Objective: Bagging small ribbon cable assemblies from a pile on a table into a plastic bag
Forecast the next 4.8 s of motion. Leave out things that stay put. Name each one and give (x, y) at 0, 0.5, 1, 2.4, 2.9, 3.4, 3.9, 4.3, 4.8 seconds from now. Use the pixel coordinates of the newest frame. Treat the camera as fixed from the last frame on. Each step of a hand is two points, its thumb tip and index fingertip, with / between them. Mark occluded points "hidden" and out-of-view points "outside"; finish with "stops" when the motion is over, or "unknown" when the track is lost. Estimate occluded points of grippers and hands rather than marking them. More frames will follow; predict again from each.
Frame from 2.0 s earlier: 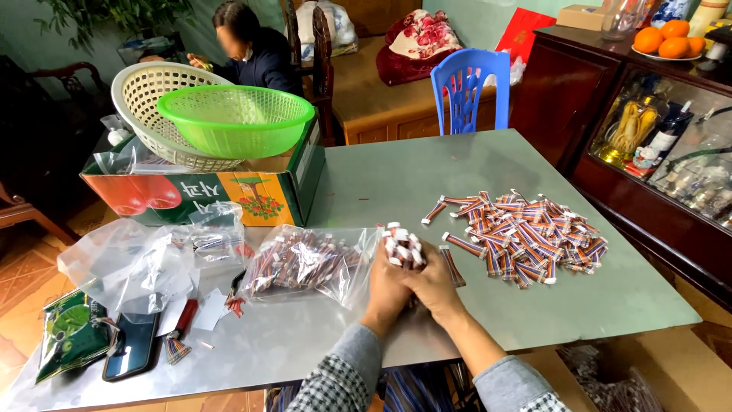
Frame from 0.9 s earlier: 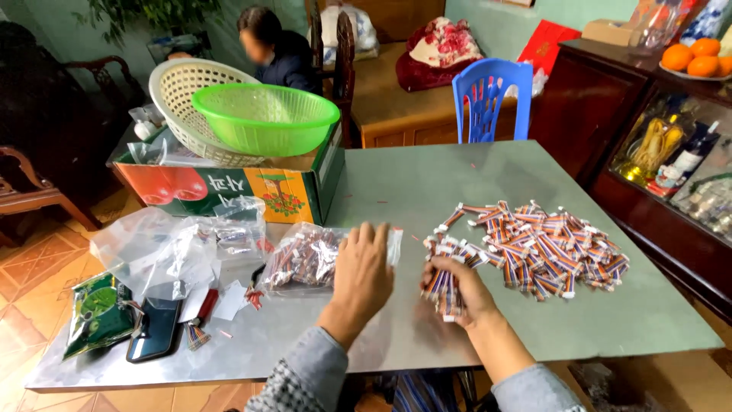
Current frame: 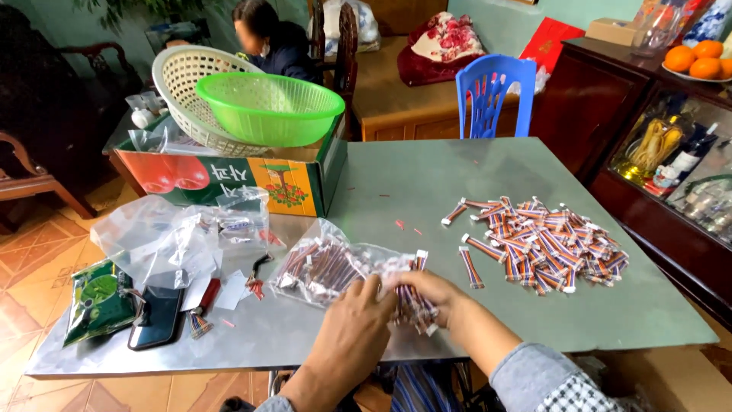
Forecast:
clear zip bag of ribbon cables: (332, 272) (335, 272) (337, 277) (312, 269) (319, 265) (339, 271) (379, 235) stops
bundle of ribbon cables: (412, 293) (400, 278) (378, 282) hidden hidden hidden hidden hidden hidden
left hand: (378, 320)/(388, 303) (374, 334)/(385, 330) (392, 342)/(397, 335) (376, 292)/(361, 249) (357, 310)/(376, 263) (397, 349)/(382, 295) (350, 216)/(349, 230) (342, 172)/(343, 186) (373, 203)/(350, 196)
right hand: (386, 284)/(384, 290) (381, 263)/(381, 267) (367, 260)/(367, 275) (395, 286)/(396, 281) (392, 291)/(414, 270) (417, 279)/(412, 288) (435, 250)/(429, 262) (427, 292)/(431, 300) (425, 293)/(428, 301)

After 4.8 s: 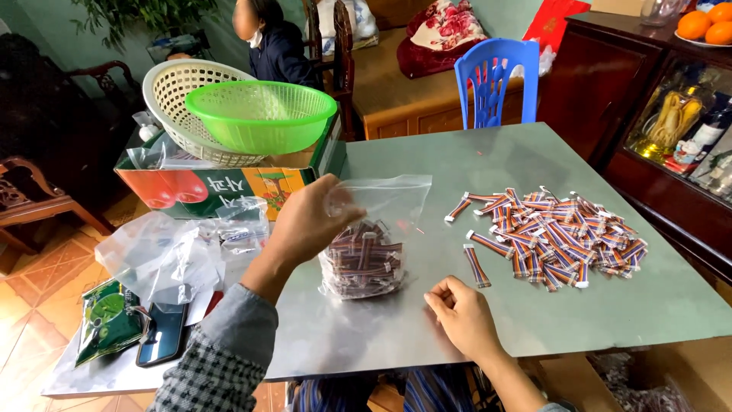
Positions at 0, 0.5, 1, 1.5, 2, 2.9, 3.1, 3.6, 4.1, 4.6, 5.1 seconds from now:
clear zip bag of ribbon cables: (365, 246) (339, 219) (346, 248) (342, 256) (345, 264) (351, 260) (352, 258) (345, 252) (343, 252) (346, 246) (350, 258)
left hand: (366, 211)/(342, 204) (320, 162)/(316, 169) (370, 277)/(368, 273) (368, 297)/(365, 299) (325, 286)/(318, 271) (325, 271)/(319, 250) (343, 276)/(336, 256) (346, 277)/(343, 251) (347, 279)/(349, 258) (352, 282)/(358, 255) (453, 375)/(451, 352)
right hand: (430, 297)/(434, 306) (431, 296)/(435, 306) (430, 295)/(433, 303) (393, 311)/(392, 304) (389, 292)/(375, 260) (368, 273)/(382, 264) (369, 265)/(375, 259) (362, 264)/(369, 253) (363, 268)/(368, 262) (410, 275)/(407, 268) (493, 268)/(521, 236)

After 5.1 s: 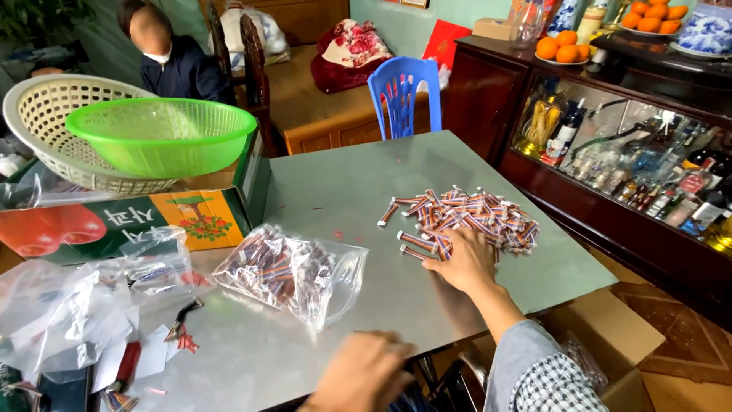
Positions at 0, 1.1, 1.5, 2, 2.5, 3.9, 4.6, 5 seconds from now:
bundle of ribbon cables: hidden hidden hidden hidden hidden hidden (361, 257) (384, 260)
left hand: (404, 369)/(400, 347) (397, 284)/(395, 275) (395, 282)/(394, 276) (395, 283)/(395, 281) (400, 285)/(395, 275) (406, 267)/(396, 270) (375, 252)/(383, 262) (391, 264)/(392, 275)
right hand: (425, 261)/(445, 229) (408, 241)/(407, 234) (407, 223)/(434, 222) (422, 231)/(432, 228) (437, 244)/(462, 243) (435, 240)/(438, 238) (391, 288)/(373, 266) (374, 226)/(373, 238)

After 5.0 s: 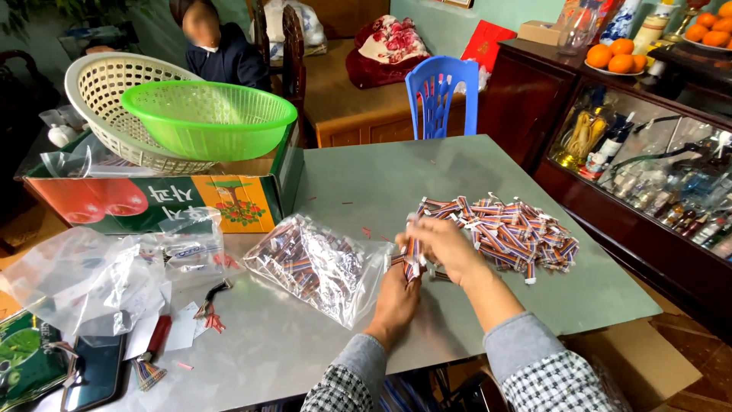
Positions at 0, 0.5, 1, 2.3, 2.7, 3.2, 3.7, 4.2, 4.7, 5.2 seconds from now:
bundle of ribbon cables: (409, 263) (412, 268) (394, 259) (397, 255) (393, 264) (396, 264) (397, 263) (395, 261) (392, 258) (393, 253)
left hand: (417, 268)/(416, 279) (422, 267)/(422, 274) (407, 250)/(414, 266) (421, 254)/(414, 256) (400, 256)/(406, 269) (409, 257)/(405, 268) (409, 259)/(401, 270) (410, 256)/(401, 268) (407, 252)/(404, 262) (411, 249)/(410, 257)
right hand: (404, 228)/(402, 239) (427, 210)/(422, 221) (425, 287)/(416, 255) (420, 257)/(417, 257) (420, 241)/(421, 238) (448, 237)/(433, 210) (441, 220)/(439, 221) (419, 205)/(421, 190) (438, 218)/(429, 213) (408, 273)/(404, 260)

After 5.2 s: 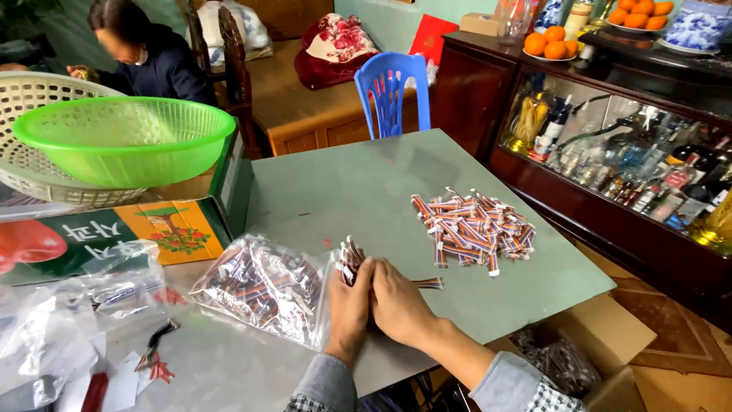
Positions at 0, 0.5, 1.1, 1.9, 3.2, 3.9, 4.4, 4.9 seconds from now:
left hand: (370, 259)/(371, 269) (372, 266)/(366, 278) (371, 267)/(369, 272) (380, 261)/(373, 260) (380, 272)/(379, 270) (383, 274)/(382, 273) (389, 264)/(372, 262) (382, 268)/(369, 262)
right hand: (371, 285)/(365, 271) (452, 256)/(482, 209) (429, 223)/(443, 221) (376, 279)/(365, 267) (443, 244)/(449, 236) (450, 231)/(454, 231) (379, 274)/(375, 267) (404, 293)/(402, 278)

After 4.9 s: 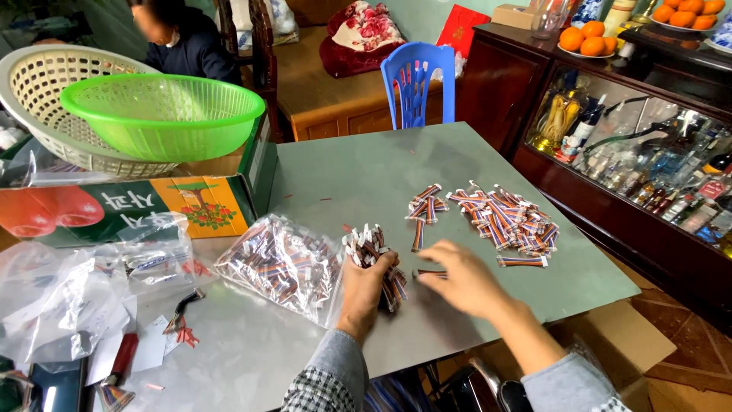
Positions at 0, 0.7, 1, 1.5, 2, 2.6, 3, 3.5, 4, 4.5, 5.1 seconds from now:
clear zip bag of ribbon cables: (284, 268) (284, 268) (284, 268) (284, 268) (284, 268) (284, 268) (284, 268) (284, 268) (288, 262) (309, 289) (320, 298)
bundle of ribbon cables: (373, 259) (382, 259) (398, 252) (419, 278) (406, 267) (416, 266) (437, 265) (440, 280) (379, 327) (389, 339) (384, 326)
left hand: (401, 254)/(389, 247) (415, 259)/(393, 245) (427, 265)/(404, 257) (438, 293)/(417, 255) (428, 279)/(408, 264) (433, 288)/(407, 251) (441, 311)/(406, 242) (437, 333)/(418, 275) (328, 284)/(323, 295) (345, 347)/(349, 344) (346, 367)/(353, 324)
right hand: (421, 279)/(420, 266) (418, 263)/(406, 265) (437, 255)/(410, 245) (436, 283)/(402, 239) (401, 304)/(438, 230) (393, 279)/(407, 256) (419, 253)/(409, 255) (429, 264)/(419, 256) (358, 317)/(355, 310) (359, 319)/(362, 323) (367, 299)/(366, 314)

